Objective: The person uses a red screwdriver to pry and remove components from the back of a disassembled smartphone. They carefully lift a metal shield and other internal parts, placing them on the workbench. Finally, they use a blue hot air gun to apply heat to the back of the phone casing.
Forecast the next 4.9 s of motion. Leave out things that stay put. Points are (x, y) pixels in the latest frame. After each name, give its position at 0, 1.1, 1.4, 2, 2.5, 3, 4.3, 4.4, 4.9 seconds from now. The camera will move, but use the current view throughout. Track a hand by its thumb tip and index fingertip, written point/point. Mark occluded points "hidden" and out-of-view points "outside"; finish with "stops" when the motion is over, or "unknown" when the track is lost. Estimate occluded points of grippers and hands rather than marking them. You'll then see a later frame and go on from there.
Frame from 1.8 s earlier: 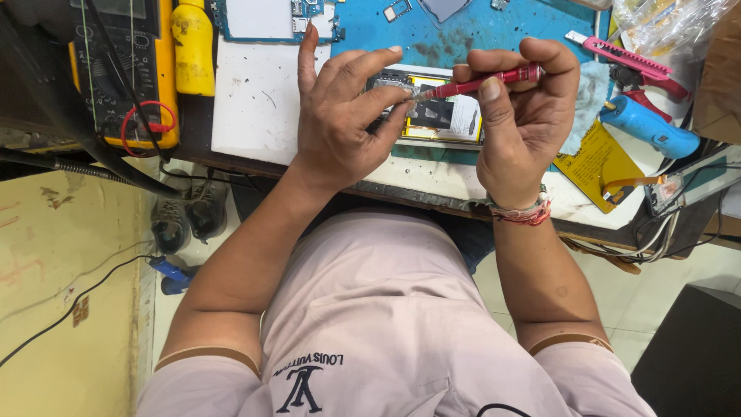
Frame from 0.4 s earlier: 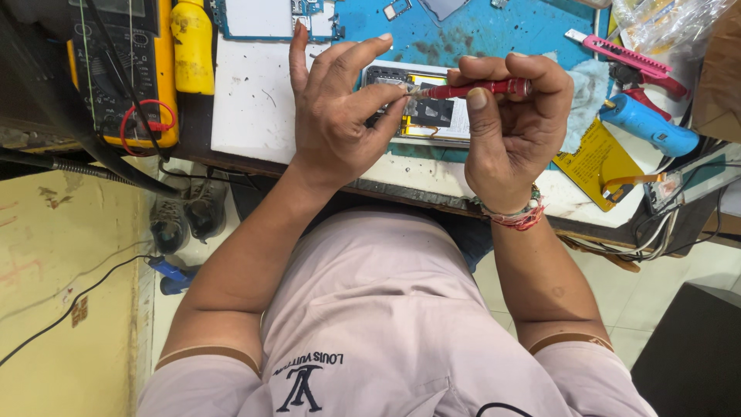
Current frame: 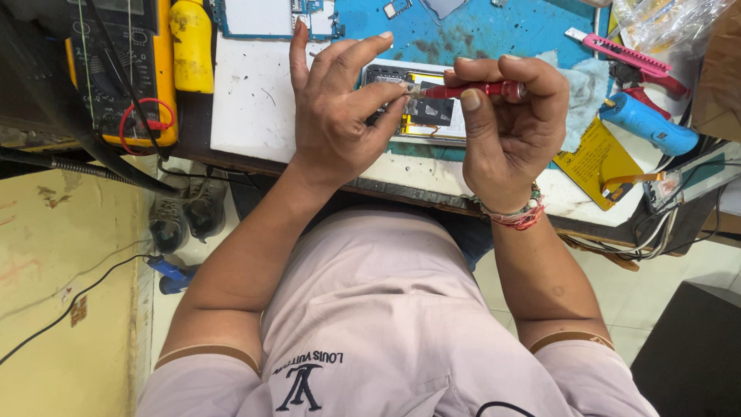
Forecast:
red screwdriver: (467, 90) (544, 136) (538, 139) (553, 149) (518, 147) (536, 147) (522, 66) (503, 78) (487, 96)
left hand: (402, 103)/(402, 97) (437, 147)/(422, 48) (436, 148)/(421, 50) (437, 148)/(423, 53) (436, 149)/(419, 59) (437, 150)/(420, 64) (431, 119)/(418, 81) (429, 118)/(419, 90) (414, 114)/(412, 109)
right hand: (471, 95)/(506, 66) (551, 143)/(589, 114) (542, 145)/(575, 118) (519, 134)/(548, 132) (530, 150)/(566, 163) (527, 149)/(570, 164) (544, 57)/(564, 31) (529, 67)/(545, 42) (496, 94)/(532, 57)

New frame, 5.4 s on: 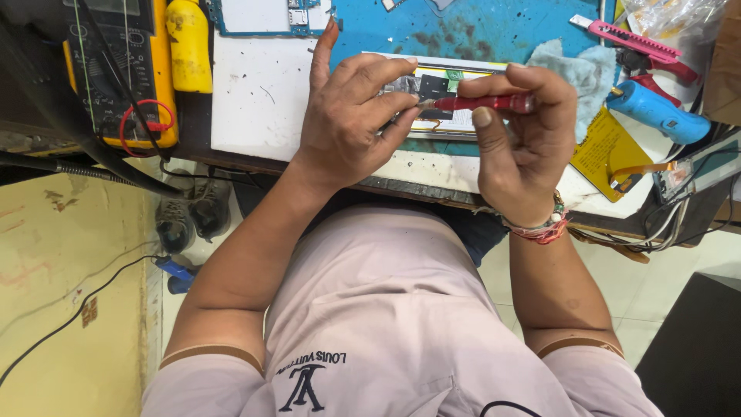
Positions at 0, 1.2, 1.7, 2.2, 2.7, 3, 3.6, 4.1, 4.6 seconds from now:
red screwdriver: (477, 103) (480, 89) (476, 92) (467, 98) (563, 78) (561, 91) (544, 96) stops
left hand: (412, 111)/(412, 105) (402, 91)/(396, 85) (408, 97)/(398, 92) (402, 101)/(400, 91) (438, 145)/(417, 41) (432, 144)/(413, 43) (435, 144)/(418, 43) stops
right hand: (479, 110)/(518, 73) (493, 96)/(536, 70) (484, 98)/(527, 63) (466, 101)/(502, 67) (567, 81)/(610, 51) (562, 91)/(598, 64) (544, 94)/(560, 73) (543, 95)/(569, 76) (550, 100)/(581, 81)

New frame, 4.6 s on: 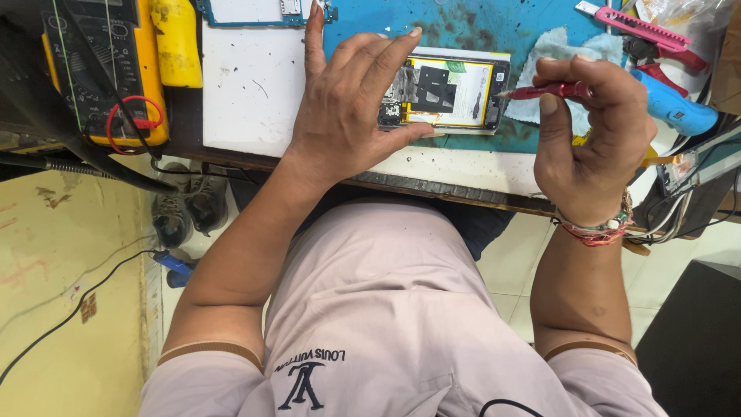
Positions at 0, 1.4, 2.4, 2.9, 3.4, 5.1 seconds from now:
red screwdriver: (544, 91) (550, 112) (511, 98) (609, 69) hidden hidden
left hand: (429, 137)/(413, 31) (432, 140)/(415, 44) (426, 138)/(412, 41) (431, 138)/(413, 43) (428, 138)/(415, 41) (390, 79)/(370, 35)
right hand: (550, 90)/(582, 70) (556, 120)/(614, 110) (528, 103)/(547, 97) (594, 53)/(622, 37) (495, 94)/(514, 55) unknown

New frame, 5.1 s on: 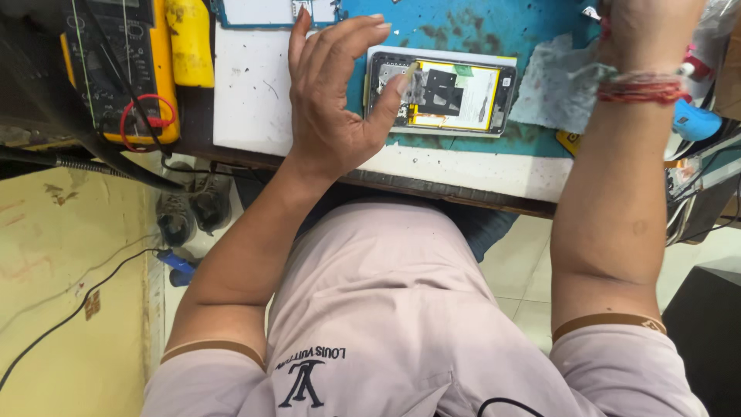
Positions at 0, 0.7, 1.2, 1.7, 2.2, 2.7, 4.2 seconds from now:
red screwdriver: hidden hidden hidden (483, 51) (468, 66) (523, 69) (536, 97)
left hand: (402, 80)/(385, 36) (379, 68)/(375, 29) (373, 67)/(370, 33) (407, 77)/(396, 56) (398, 80)/(396, 73) (436, 141)/(408, 22) (434, 138)/(411, 24)

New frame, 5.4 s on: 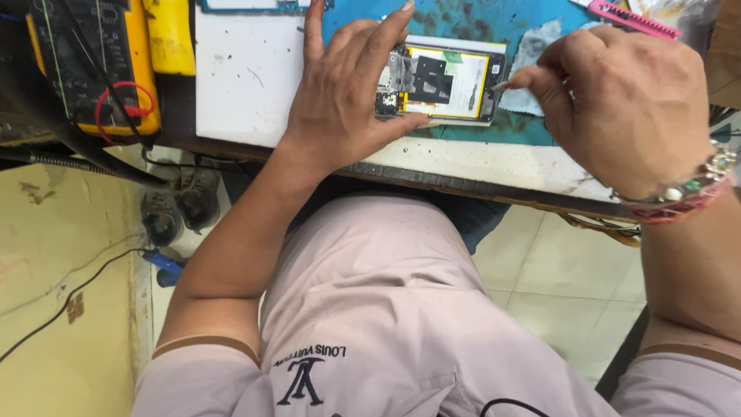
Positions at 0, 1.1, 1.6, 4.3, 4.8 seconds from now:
red screwdriver: (515, 83) (545, 76) (541, 76) (438, 35) hidden
left hand: (423, 126)/(400, 9) (466, 172)/(474, 114) (466, 172)/(475, 115) (210, 30)/(220, 12) (294, 74)/(295, 64)
right hand: (515, 77)/(551, 68) (558, 81)/(603, 37) (542, 79)/(592, 40) (461, 44)/(492, 35) outside

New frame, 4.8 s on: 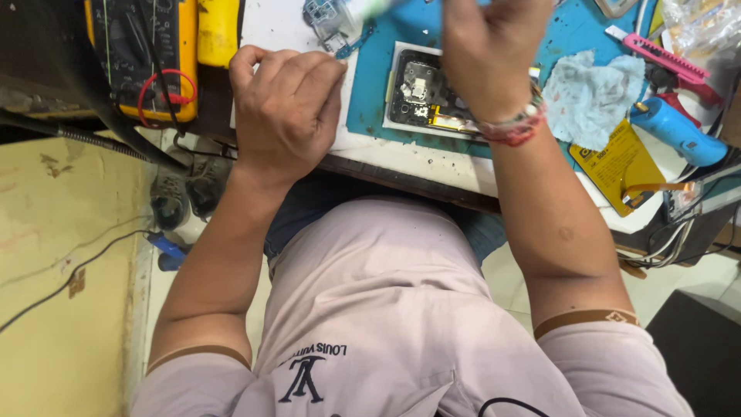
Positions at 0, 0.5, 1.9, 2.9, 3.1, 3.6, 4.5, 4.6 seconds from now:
red screwdriver: hidden hidden hidden (563, 28) (518, 31) (524, 67) (543, 115) (545, 118)
clear plastic syringe: (365, 9) (387, 18) (387, 18) hidden hidden hidden hidden hidden
left hand: (334, 79)/(338, 70) (392, 89)/(390, 62) (424, 117)/(402, 75) (428, 130)/(402, 43) (427, 130)/(402, 51) (453, 110)/(447, 68) (465, 121)/(467, 106) (467, 121)/(466, 105)
right hand: outside outside outside (614, 27)/(635, 22) (552, 24)/(573, 26) (576, 49)/(585, 36) (588, 113)/(623, 101) (591, 116)/(631, 104)

